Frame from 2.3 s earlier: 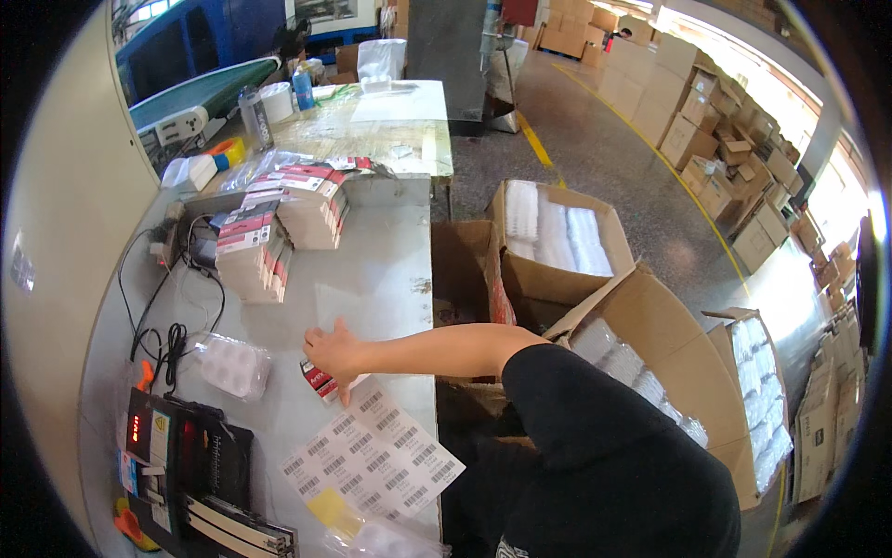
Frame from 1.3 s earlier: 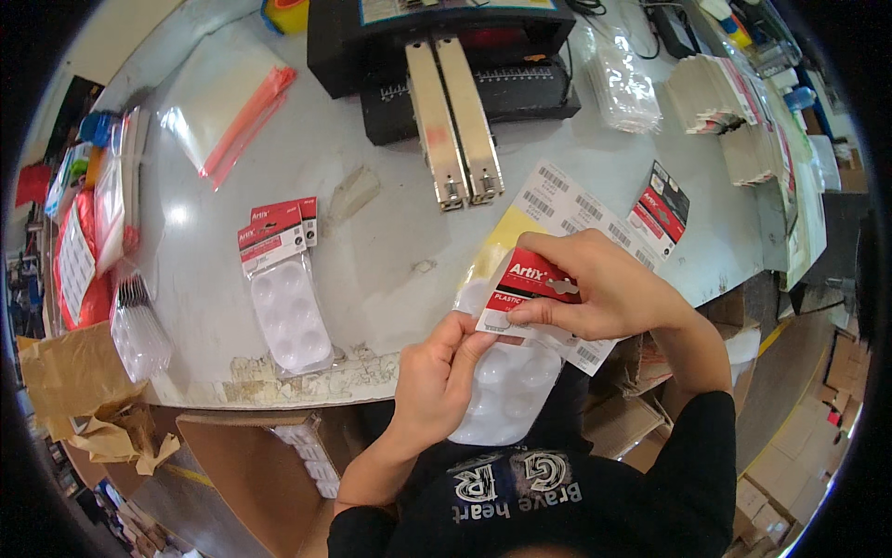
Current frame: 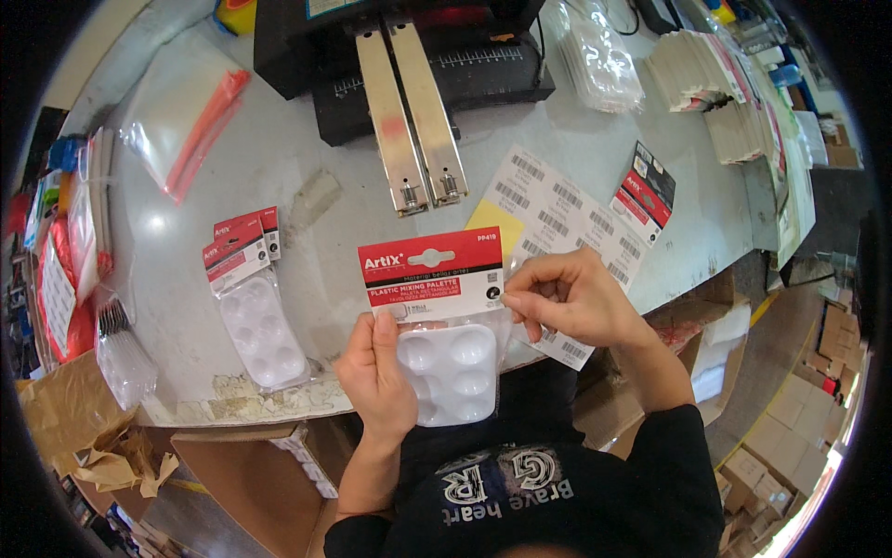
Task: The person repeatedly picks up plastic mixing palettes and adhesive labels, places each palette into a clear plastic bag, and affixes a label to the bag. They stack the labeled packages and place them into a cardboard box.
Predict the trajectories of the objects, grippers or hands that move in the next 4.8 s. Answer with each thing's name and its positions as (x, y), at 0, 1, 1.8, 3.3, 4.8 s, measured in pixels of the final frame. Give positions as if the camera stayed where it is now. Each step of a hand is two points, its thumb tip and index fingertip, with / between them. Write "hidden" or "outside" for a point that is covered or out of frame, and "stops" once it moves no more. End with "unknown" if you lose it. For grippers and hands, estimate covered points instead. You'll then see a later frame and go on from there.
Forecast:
red Artix header card: (432, 272) (423, 234) (368, 208) (264, 225) (264, 225)
bagged white palette: (449, 370) (438, 330) (402, 314) (294, 313) (294, 313)
red Artix header card: (644, 193) (644, 193) (644, 193) (478, 288) (403, 192)
bagged white palette: hidden hidden (468, 338) (473, 379) (441, 295)
left hand: (383, 319)/(402, 330) (370, 256)/(396, 274) (341, 267)/(336, 250) (450, 324)/(455, 321) (371, 249)/(382, 248)
right hand: (512, 307)/(509, 311) (493, 230)/(502, 252) (545, 176)/(531, 164) (480, 316)/(493, 272) (476, 210)/(468, 223)

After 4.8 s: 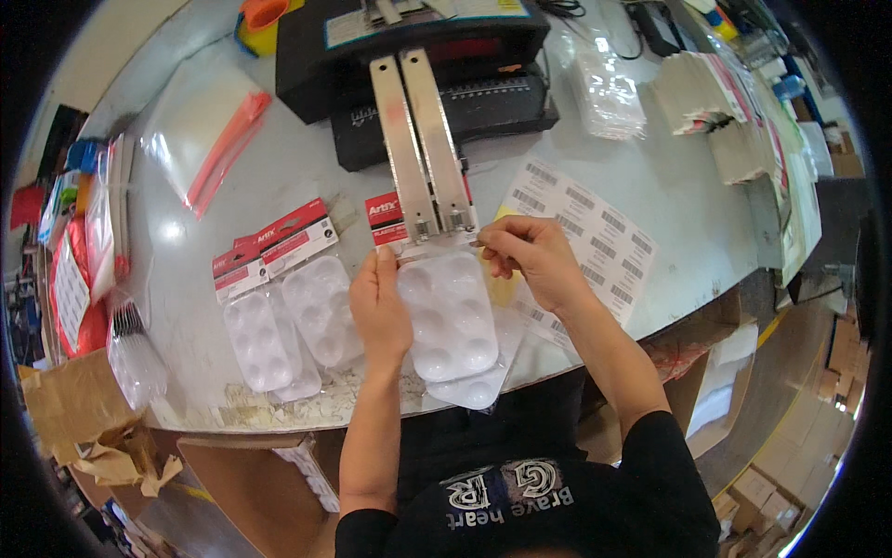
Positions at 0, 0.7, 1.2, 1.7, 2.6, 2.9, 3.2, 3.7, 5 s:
red Artix header card: (415, 218) (229, 258) stops
bagged white palette: (449, 315) (252, 335) stops
stack of header cards: (697, 95) (697, 95) (690, 95) (681, 179) (674, 221) (678, 222) stops
bagged white palette: (481, 377) (481, 377) (481, 377) (481, 377) (471, 355) (469, 360) (462, 368) (468, 376) (495, 404)
red Artix header card: hidden hidden hidden hidden hidden hidden hidden (725, 217) (532, 316)
left hand: (384, 270)/(395, 269) (336, 339)/(320, 293) (354, 323)/(346, 289) (388, 345)/(377, 315) (450, 305)/(427, 298) (434, 308)/(428, 308) (414, 320)/(413, 320) (433, 325)/(439, 327) (474, 358)/(484, 351)
right hand: (483, 235)/(476, 248) (772, 140)/(787, 147) (677, 64)/(704, 63) (677, 161)/(709, 136) (688, 214)/(724, 177) (696, 210)/(728, 178) (720, 188)/(734, 167) (681, 232)/(726, 184) (519, 352)/(512, 292)

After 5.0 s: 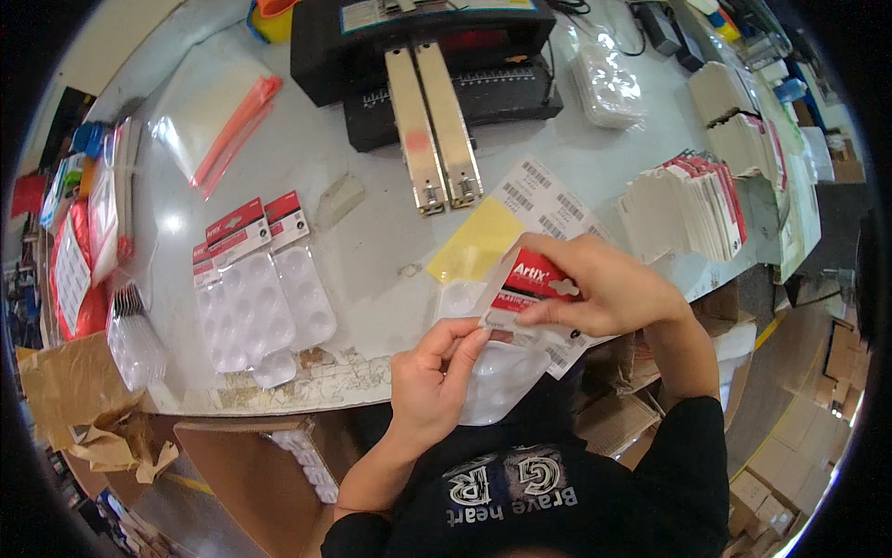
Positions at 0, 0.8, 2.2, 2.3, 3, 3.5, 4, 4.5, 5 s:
bagged white palette: (499, 379) (496, 372) (452, 294) (456, 292) (269, 322) stops
red Artix header card: (537, 293) (517, 310) (425, 199) (428, 196) (239, 255) stops
bagged white palette: hidden hidden (467, 365) (467, 365) (472, 332) (476, 320) (485, 332) (491, 371) (466, 360)
red Artix header card: hidden hidden hidden hidden hidden (717, 198) (729, 212) (527, 300) (469, 279)
left hand: (479, 333)/(488, 328) (476, 327)/(481, 327) (391, 226)/(402, 250) (396, 235)/(404, 254) (451, 294)/(422, 282) (458, 270)/(434, 267) (449, 287)/(443, 274) (474, 331)/(481, 326) (416, 310)/(424, 303)
right hand: (525, 325)/(517, 267) (484, 306)/(530, 283) (490, 213)/(485, 223) (497, 226)/(492, 232) (703, 215)/(724, 186) (705, 206)/(718, 176) (722, 209)/(755, 186) (510, 320)/(522, 285) (524, 300)/(530, 307)

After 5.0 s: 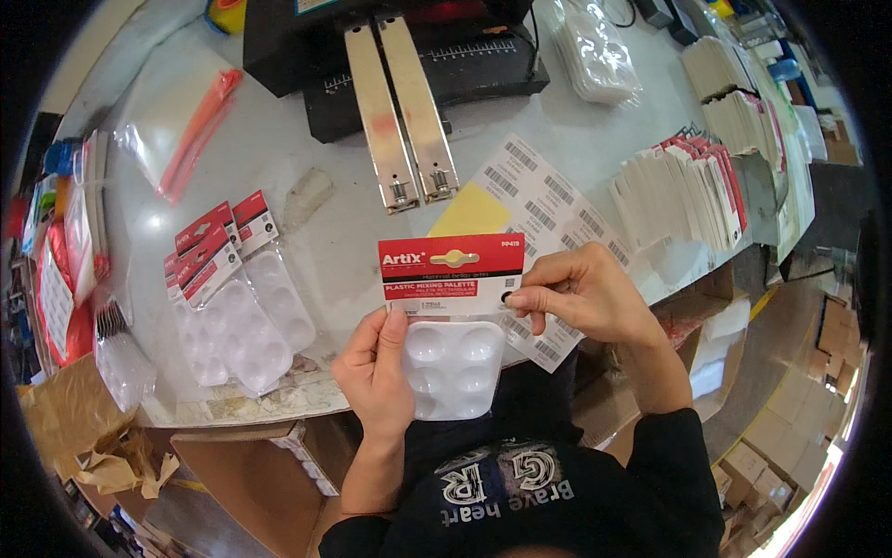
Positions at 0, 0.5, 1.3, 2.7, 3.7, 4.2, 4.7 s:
bagged white palette: (452, 367) (447, 338) (292, 337) (307, 324) stops
red Artix header card: (452, 275) (418, 234) (242, 271) (288, 240) stops
bagged white palette: hidden hidden (440, 311) (473, 319) (472, 359) (474, 378) (483, 375)
red Artix header card: hidden hidden (736, 191) (549, 187) (528, 164) (498, 281) (496, 305)
left hand: (395, 316)/(404, 306) (376, 272)/(391, 293) (242, 291)/(230, 273) (460, 270)/(434, 255) (454, 329)/(443, 331) (454, 339)/(469, 330) (447, 335)/(452, 329)
right hand: (512, 300)/(518, 305) (481, 245)/(480, 261) (771, 214)/(773, 203) (576, 225)/(595, 181) (524, 199)/(547, 118) (504, 320)/(492, 254) (498, 319)/(502, 276)

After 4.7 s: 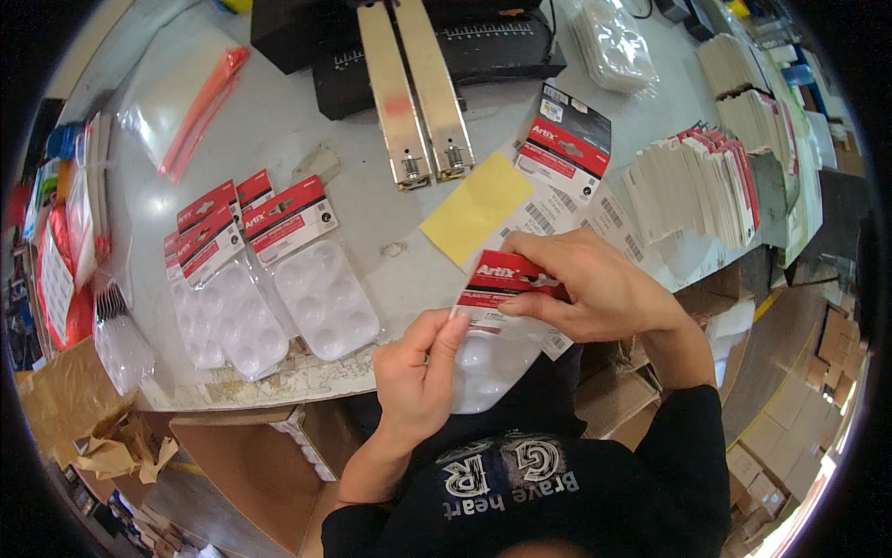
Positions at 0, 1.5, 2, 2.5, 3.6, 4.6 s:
bagged white palette: (491, 363) (398, 293) (265, 296) stops
red Artix header card: (509, 290) (346, 188) (226, 223) stops
red Artix header card: (564, 144) (564, 144) (561, 140) (587, 138) (580, 224) (489, 282)
pile of bagged white palettes: (613, 49) (613, 49) (613, 49) (594, 39) (455, 289) (455, 289)
bagged white palette: hidden hidden hidden hidden (438, 323) (479, 364)
left hand: (455, 320)/(460, 314) (308, 229)/(314, 227) (556, 286)/(558, 263) (607, 59)/(557, 44) (421, 275)/(376, 261) (451, 319)/(460, 317)
right hand: (509, 305)/(514, 260) (544, 154)/(541, 165) (541, 177)/(555, 112) (514, 170)/(530, 104) (570, 229)/(585, 208) (496, 308)/(498, 248)

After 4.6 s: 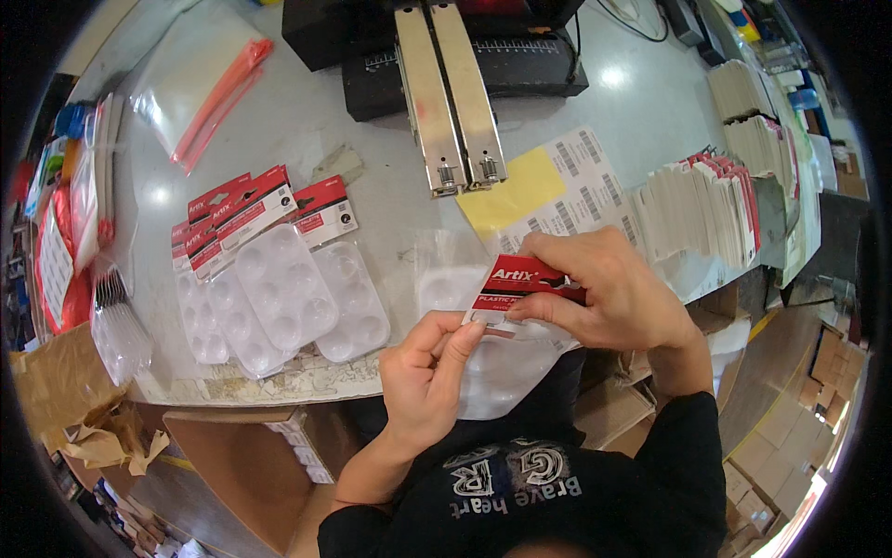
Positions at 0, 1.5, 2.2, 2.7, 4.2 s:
red Artix header card: (523, 290) (244, 233) (276, 199) stops
bagged white palette: (502, 370) (281, 314) (298, 282) stops
bagged white palette: hidden (467, 326) (473, 335) (481, 370) (515, 384)
red Artix header card: hidden hidden (726, 198) (721, 194) (544, 302)
left hand: (471, 326)/(479, 324) (228, 275)/(238, 277) (422, 275)/(408, 277) (433, 303)/(417, 302) (490, 336)/(500, 333)
right hand: (517, 316)/(522, 259) (635, 209)/(624, 218) (709, 196)/(733, 179) (703, 201)/(728, 178) (513, 314)/(549, 283)

